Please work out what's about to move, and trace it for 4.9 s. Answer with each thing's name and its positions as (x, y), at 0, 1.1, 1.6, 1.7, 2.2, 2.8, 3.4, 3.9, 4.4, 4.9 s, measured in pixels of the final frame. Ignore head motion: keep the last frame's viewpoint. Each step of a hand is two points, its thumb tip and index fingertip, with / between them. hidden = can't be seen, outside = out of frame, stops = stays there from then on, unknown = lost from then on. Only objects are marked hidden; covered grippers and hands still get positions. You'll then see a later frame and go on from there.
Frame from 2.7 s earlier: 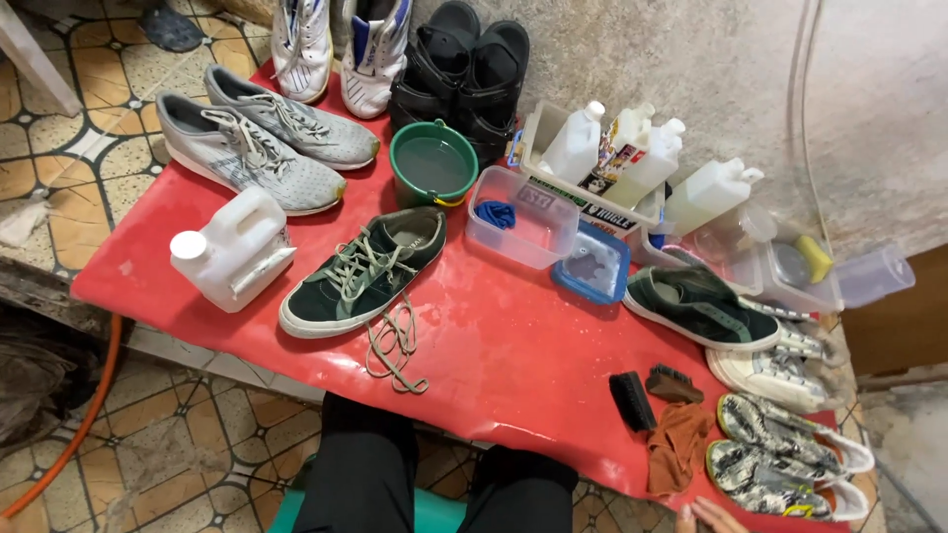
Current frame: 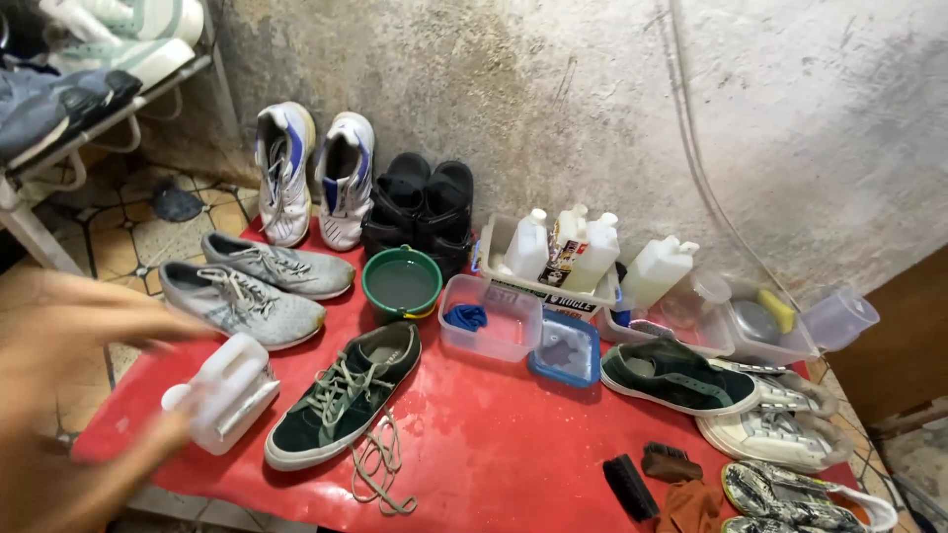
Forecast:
dark green sneaker with white sole: (345, 397) (353, 398) (528, 478) (575, 485) (588, 486) (525, 476) (521, 474) (521, 482) (512, 477) (512, 470)
grey-green shoelace: (345, 388) hidden (523, 465) (575, 475) (593, 462) (527, 444) stops

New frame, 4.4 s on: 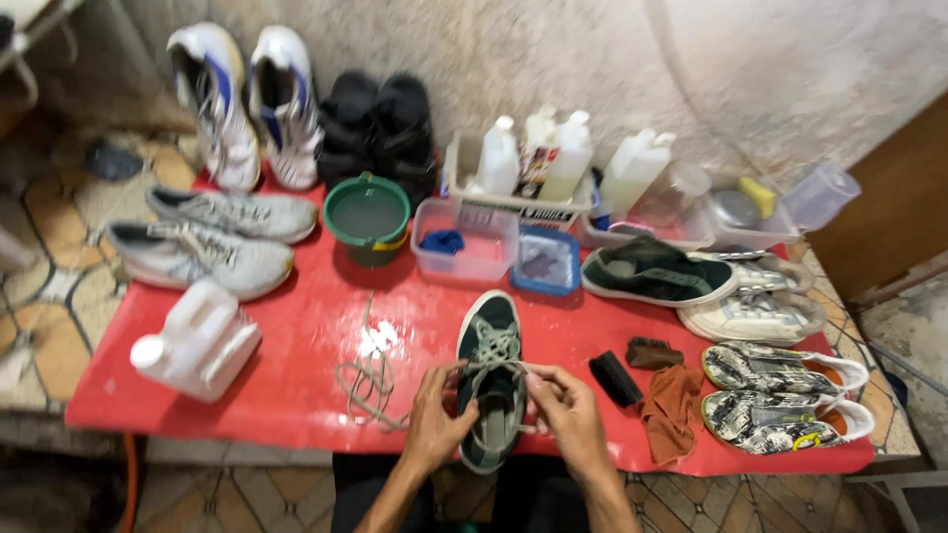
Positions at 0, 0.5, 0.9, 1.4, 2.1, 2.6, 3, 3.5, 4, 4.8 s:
dark green sneaker with white sole: (490, 379) (490, 373) (489, 375) (490, 372) (497, 380) (502, 402) stops
grey-green shoelace: (495, 351) (488, 344) (492, 350) (498, 344) (501, 353) (502, 401) (507, 395) (506, 399) (506, 403) (513, 397)
left hand: (472, 402)/(468, 363) (489, 366)/(476, 351) (492, 376)/(482, 334) (505, 374)/(507, 355) (499, 381)/(494, 361) (502, 419)/(471, 355) (475, 378)/(485, 353) (472, 368)/(474, 368) (489, 374)/(486, 364) (503, 392)/(502, 389)
right hand: (530, 381)/(519, 368) outside (514, 379)/(507, 354) (505, 392)/(514, 349) (531, 379)/(524, 361) (506, 347)/(480, 321) (545, 383)/(538, 376) (512, 369)/(512, 370) (505, 381)/(510, 386) (546, 360)/(539, 360)

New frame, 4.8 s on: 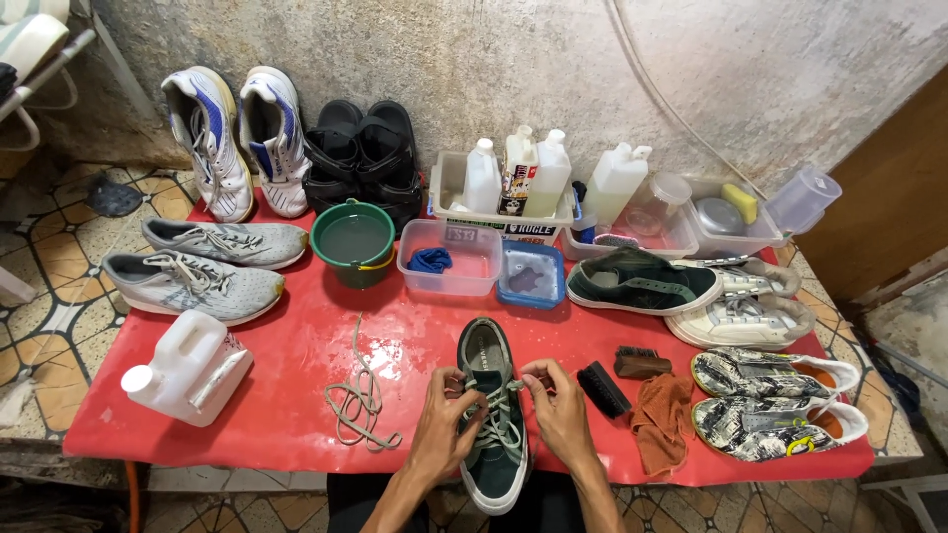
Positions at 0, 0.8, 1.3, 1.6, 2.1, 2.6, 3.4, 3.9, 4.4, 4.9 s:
grey-green shoelace: (495, 413) (489, 413) (490, 412) (500, 417) (500, 416) (490, 415) (485, 421) (490, 422) (491, 418) (476, 422)
left hand: (485, 408)/(485, 405) (468, 410)/(466, 413) (471, 396)/(465, 391) (494, 396)/(492, 392) (492, 393)/(496, 372) (463, 405)/(480, 386) (472, 387)/(475, 384) (478, 392)/(486, 371) (477, 396)/(482, 392) (404, 422)/(438, 392)
right hand: (527, 375)/(521, 376) (501, 391)/(502, 394) (519, 405)/(516, 394) (538, 389)/(533, 393) (532, 387)/(533, 390) (502, 385)/(503, 376) (481, 389)/(477, 377) (492, 365)/(492, 372) (550, 382)/(534, 387) (479, 398)/(484, 391)

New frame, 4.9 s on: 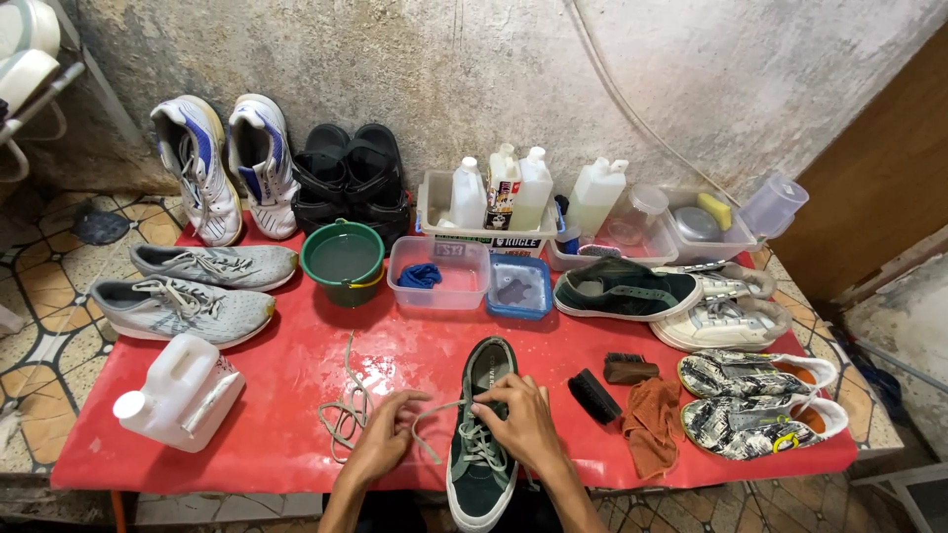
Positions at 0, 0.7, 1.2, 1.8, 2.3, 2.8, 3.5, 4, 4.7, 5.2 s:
grey-green shoelace: (470, 432) (481, 424) (477, 438) (475, 428) (501, 431) (499, 434) (487, 429) (482, 429) (499, 422) (488, 428)
left hand: (399, 435)/(432, 404) (452, 400)/(455, 398) (466, 392)/(465, 396) (439, 392)/(448, 395) (477, 407)/(481, 402) (487, 428)/(476, 424) (444, 431)/(466, 421) (457, 429)/(455, 418) (486, 422)/(485, 422) (458, 442)/(465, 413)
right hand: (472, 408)/(477, 401) (535, 410)/(538, 412) (473, 406)/(475, 387) (588, 396)/(576, 392) (605, 432)/(598, 435) (512, 434)/(514, 433) (501, 435)/(508, 436) (500, 428)/(502, 427) (495, 432)/(504, 424) (507, 432)/(511, 435)

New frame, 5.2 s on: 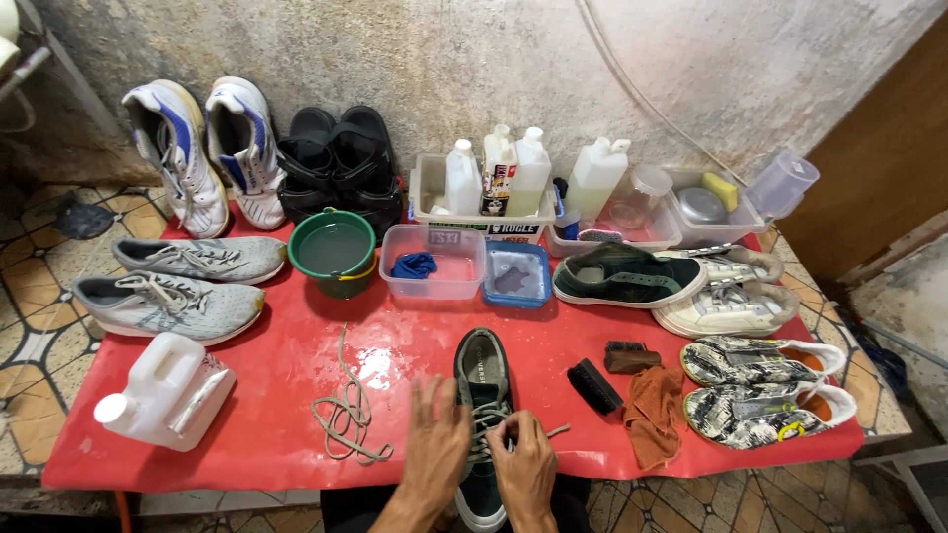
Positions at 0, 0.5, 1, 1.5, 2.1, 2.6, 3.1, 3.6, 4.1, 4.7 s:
dark green sneaker with white sole: (483, 428) (479, 426) (481, 425) (482, 423) (482, 424) (503, 417) (478, 421) stops
left hand: (454, 439)/(460, 409) (411, 445)/(413, 435) (488, 415)/(487, 402) (491, 417)/(491, 409) (476, 428)/(473, 427) (319, 438)/(317, 439) (457, 435)/(469, 394) (474, 443)/(467, 396) stops
right hand: (504, 428)/(508, 431) (495, 428)/(504, 429) (496, 431)/(503, 419) (502, 424)/(505, 419) (505, 426)/(508, 423) (536, 419)/(538, 424) (480, 426)/(488, 431) (479, 415)/(481, 414) (545, 417)/(552, 406) (480, 422)/(480, 417)

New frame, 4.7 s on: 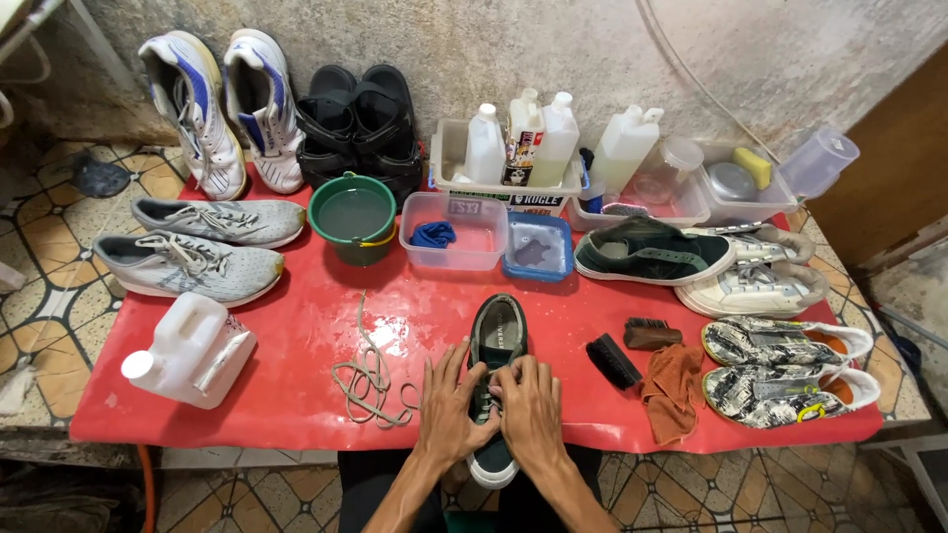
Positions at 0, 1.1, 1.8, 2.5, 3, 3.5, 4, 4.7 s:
grey-green shoelace: (487, 397) (488, 399) (520, 397) (507, 389) (509, 387) stops
left hand: (493, 413)/(487, 369) (494, 411)/(486, 369) (497, 408)/(491, 363) (497, 410)/(492, 404) (503, 410)/(496, 404) (507, 403)/(505, 405) (501, 406)/(498, 389) (502, 397)/(506, 389)
right hand: (500, 391)/(500, 386) (490, 387)/(494, 380) (643, 404)/(644, 399) (520, 394)/(518, 395) (521, 393)/(523, 398) stops

